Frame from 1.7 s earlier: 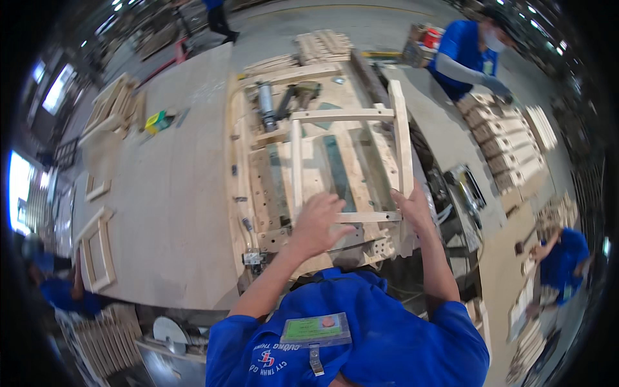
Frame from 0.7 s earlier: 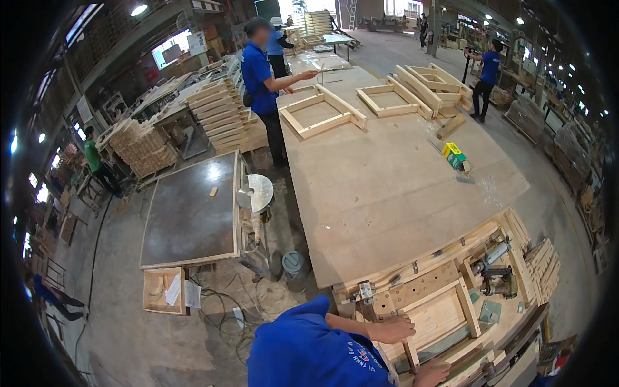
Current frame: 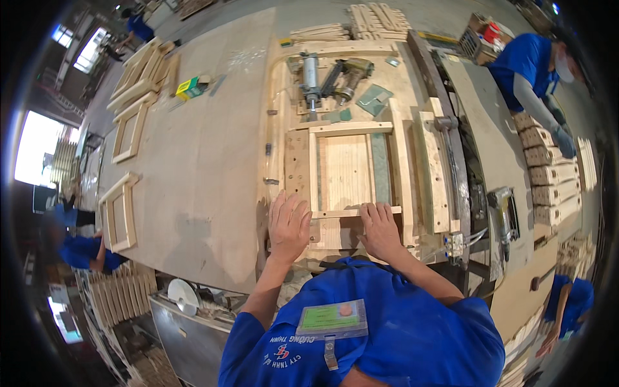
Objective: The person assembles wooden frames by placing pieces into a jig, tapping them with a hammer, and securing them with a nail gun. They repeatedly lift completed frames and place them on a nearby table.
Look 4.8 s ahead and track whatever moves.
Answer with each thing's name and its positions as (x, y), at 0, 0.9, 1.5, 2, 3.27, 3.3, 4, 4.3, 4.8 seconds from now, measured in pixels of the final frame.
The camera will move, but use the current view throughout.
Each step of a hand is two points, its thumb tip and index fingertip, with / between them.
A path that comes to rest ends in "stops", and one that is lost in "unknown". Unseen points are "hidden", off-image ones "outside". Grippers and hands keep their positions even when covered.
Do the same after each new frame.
metal hammer: (449, 150) (449, 150) (432, 146) (475, 248) (388, 100) (392, 92) (427, 140) (437, 147) (432, 138)
left hand: (306, 215)/(304, 204) (360, 195)/(356, 193) (365, 192)/(360, 191) (365, 195)/(360, 193) (361, 193)/(356, 191) (360, 194)/(355, 192) (363, 195)/(359, 193) (363, 196)/(359, 193) (366, 200)/(364, 197)
right hand: (360, 236)/(364, 206) (455, 224)/(469, 207) (430, 161)/(433, 159) (469, 256)/(453, 246) (407, 117)/(399, 143) (411, 110)/(402, 137) (433, 157)/(435, 168) (435, 169)/(442, 167) (497, 222)/(510, 203)

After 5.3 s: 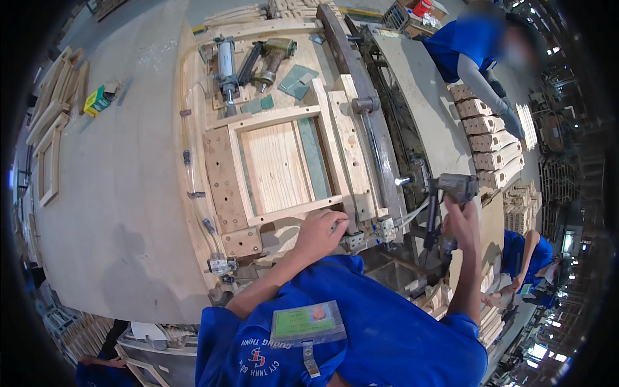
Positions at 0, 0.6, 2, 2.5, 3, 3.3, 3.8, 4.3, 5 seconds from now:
pneumatic nail gun with hose: (451, 205) (366, 215) (353, 126) (346, 114) (278, 114) (262, 115) (261, 115) (277, 151) (277, 202)
left hand: (346, 224)/(345, 219) (361, 224)/(353, 232) (344, 146)/(340, 151) (341, 135)/(339, 139) (294, 126)/(295, 126) (281, 127)/(282, 124) (281, 120)/(284, 124) (294, 159)/(303, 157) (298, 203)/(305, 197)
right hand: (445, 198)/(444, 199) (358, 216)/(362, 208) (338, 123)/(345, 118) (334, 112)/(342, 112) (273, 127)/(268, 109) (256, 127)/(250, 108) (256, 127)/(251, 115) (271, 165)/(261, 144) (276, 218)/(260, 201)

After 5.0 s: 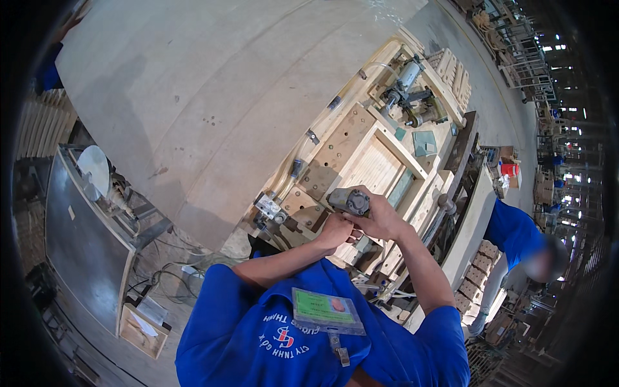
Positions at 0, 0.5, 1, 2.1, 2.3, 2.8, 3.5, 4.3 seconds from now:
wooden frame: (375, 186) (375, 186) (375, 186) (391, 194) (394, 194) (413, 204) (347, 229) hidden
pneumatic nail gun with hose: (350, 205) (346, 209) (425, 263) (435, 298) stops
left hand: (355, 219)/(362, 219) (352, 224)/(360, 220) (322, 207)/(321, 200) (353, 232)/(356, 220) (352, 231)/(356, 220) (367, 237)/(369, 223) (186, 119)/(207, 128) (238, 103)/(214, 89)
right hand: (347, 218)/(347, 194) (346, 222)/(343, 196) (415, 267)/(418, 260) (374, 300)/(373, 297) (376, 300)/(375, 297) (400, 296)/(398, 295) (407, 265)/(400, 265) (386, 265)/(384, 259)

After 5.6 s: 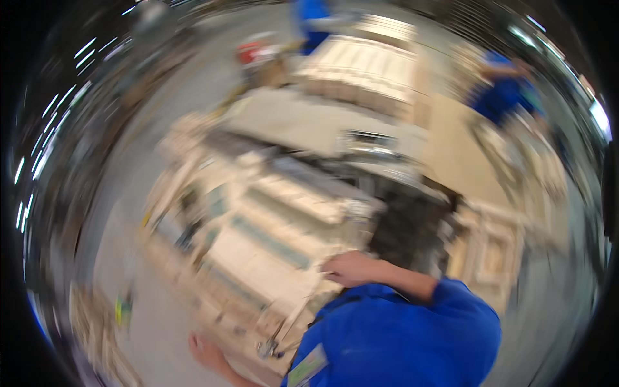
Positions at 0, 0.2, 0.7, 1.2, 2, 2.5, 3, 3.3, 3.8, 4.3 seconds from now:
wooden frame: (491, 256) (491, 256) (493, 235) (530, 175) (270, 242) (240, 263) (239, 264) stops
left hand: (198, 334)/(189, 334) (213, 303)/(210, 301) (300, 217)/(295, 212) (406, 233)/(404, 202) (207, 277)/(202, 270) (296, 275)/(280, 269) (284, 284)/(275, 283) (286, 286)/(276, 285) (278, 310)/(268, 307) (273, 326)/(266, 323)
right hand: (328, 279)/(325, 273) (371, 243)/(370, 239) (467, 226)/(468, 228) (505, 175)/(500, 172) (305, 205)/(304, 163) (275, 218)/(272, 193) (268, 233)/(269, 214) (275, 244)/(266, 224) (295, 282)/(284, 273) (294, 282)/(281, 273)

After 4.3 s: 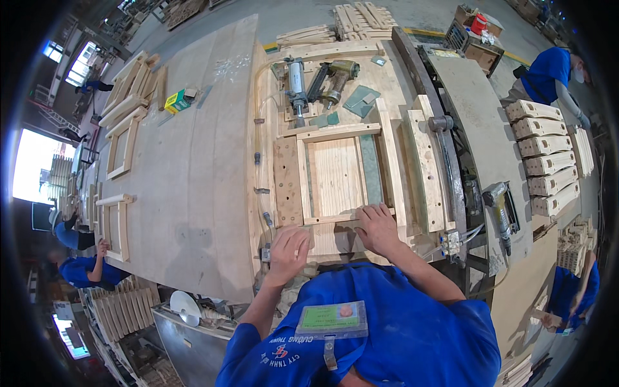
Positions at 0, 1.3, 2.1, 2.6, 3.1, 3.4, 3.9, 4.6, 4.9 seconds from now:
metal hammer: (446, 148) (446, 148) (490, 157) (446, 173) (393, 121) (446, 52) (294, 103) (388, 127) (419, 141)
left hand: (306, 240)/(306, 233) (360, 193)/(357, 192) (358, 192)/(357, 192) (361, 194)/(359, 194) (363, 190)/(360, 190) (362, 194)/(359, 194) (362, 193)/(359, 194) (361, 196)/(357, 194) (365, 193)/(362, 195)
right hand: (358, 229)/(360, 213) (435, 204)/(450, 186) (467, 207)/(455, 211) (435, 215)/(430, 226) (395, 146)/(394, 158) (423, 92)/(404, 113) (311, 137)/(325, 146) (396, 154)/(404, 158) (425, 173)/(432, 167)

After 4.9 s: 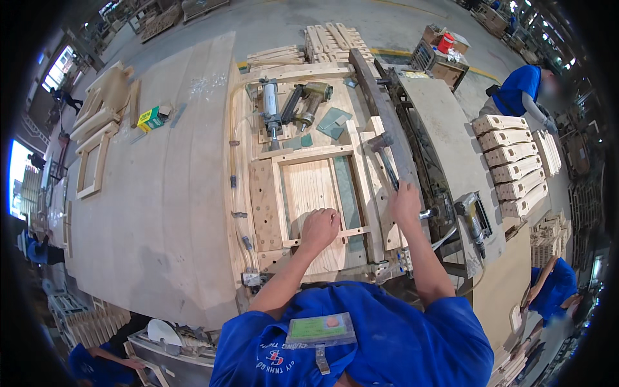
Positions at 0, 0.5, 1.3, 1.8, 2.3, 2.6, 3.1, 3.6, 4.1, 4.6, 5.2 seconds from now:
metal hammer: (387, 161) hidden hidden (374, 158) stops
pneumatic nail gun with hose: (473, 217) hidden hidden (424, 251) (388, 245) (389, 244) (388, 240) (364, 155) (363, 153) (312, 158) (286, 156)
left hand: (338, 214)/(334, 216) (340, 216)/(335, 219) outside (370, 262)/(369, 260) (381, 248)/(375, 257) (382, 250)/(375, 259) (381, 252)/(375, 259) (363, 183)/(360, 177) (363, 181)/(359, 175) (334, 174)/(333, 174) (312, 165)/(314, 167)
right hand: (395, 190)/(401, 184) (440, 192)/(451, 175) (403, 187)/(407, 178) (420, 252)/(418, 247) (380, 243)/(386, 239) (379, 246)/(384, 240) (378, 240)/(381, 237) (357, 152)/(363, 152) (355, 151)/(362, 152) (319, 168)/(322, 156) (295, 165)/(291, 149)

